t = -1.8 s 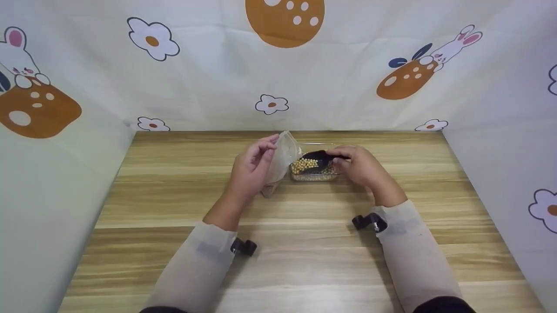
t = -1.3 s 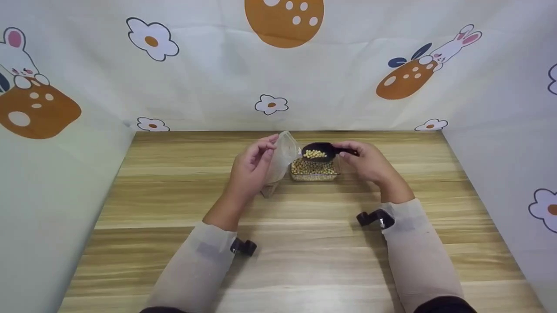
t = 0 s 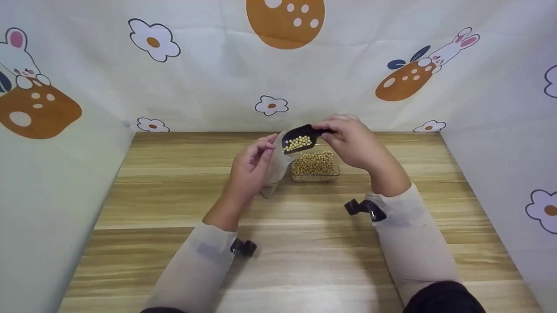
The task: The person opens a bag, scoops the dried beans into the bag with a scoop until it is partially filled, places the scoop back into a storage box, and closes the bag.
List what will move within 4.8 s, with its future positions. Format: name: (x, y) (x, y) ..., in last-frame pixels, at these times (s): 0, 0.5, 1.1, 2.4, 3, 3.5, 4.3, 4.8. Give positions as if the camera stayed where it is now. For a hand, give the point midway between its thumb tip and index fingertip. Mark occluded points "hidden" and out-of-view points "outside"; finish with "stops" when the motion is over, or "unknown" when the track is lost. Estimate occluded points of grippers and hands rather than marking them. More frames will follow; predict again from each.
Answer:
black plastic scoop: (304, 137) (299, 134) (312, 133) (325, 145) (325, 153) (323, 156) (314, 157) (314, 157)
right hand: (313, 134) (307, 129) (324, 130) (335, 145) (333, 151) (332, 153) (318, 156) (319, 155)

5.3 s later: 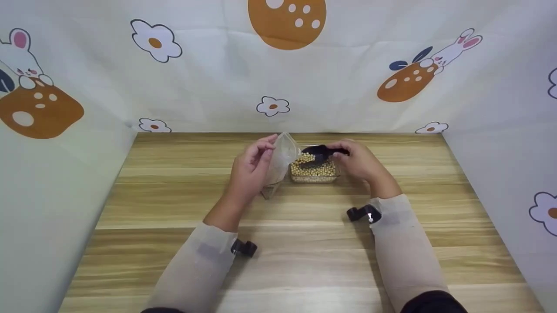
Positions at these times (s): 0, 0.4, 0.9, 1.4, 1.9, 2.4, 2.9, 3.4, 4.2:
black plastic scoop: (320, 156) (326, 148) (330, 139) (313, 140) (301, 139) (300, 139) (317, 140) (323, 145) (317, 164)
right hand: (328, 154) (337, 149) (340, 140) (325, 139) (312, 136) (312, 136) (330, 138) (334, 144) (326, 163)

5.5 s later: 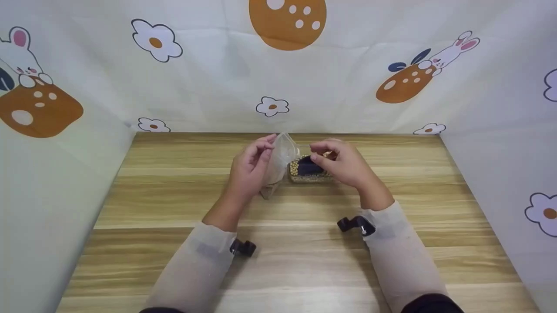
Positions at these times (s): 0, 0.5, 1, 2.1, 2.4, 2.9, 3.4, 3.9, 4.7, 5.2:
translucent plastic zip bag: (278, 163) (278, 164) (269, 163) (256, 162) (255, 162) (255, 162) (253, 163) (250, 165) stops
left hand: (269, 152) (268, 152) (257, 150) (238, 139) (237, 133) (245, 130) (234, 139) (226, 147) (226, 150) (227, 152)
right hand: (307, 155) (292, 162) (279, 156) (256, 156) (254, 159) (256, 158) (261, 154) (262, 152) stops

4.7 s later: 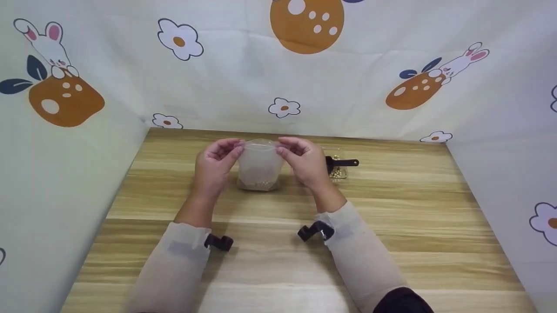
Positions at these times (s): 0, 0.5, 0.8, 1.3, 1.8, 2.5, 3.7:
left hand: (239, 147) (240, 150) (239, 149) (246, 148) (251, 149) stops

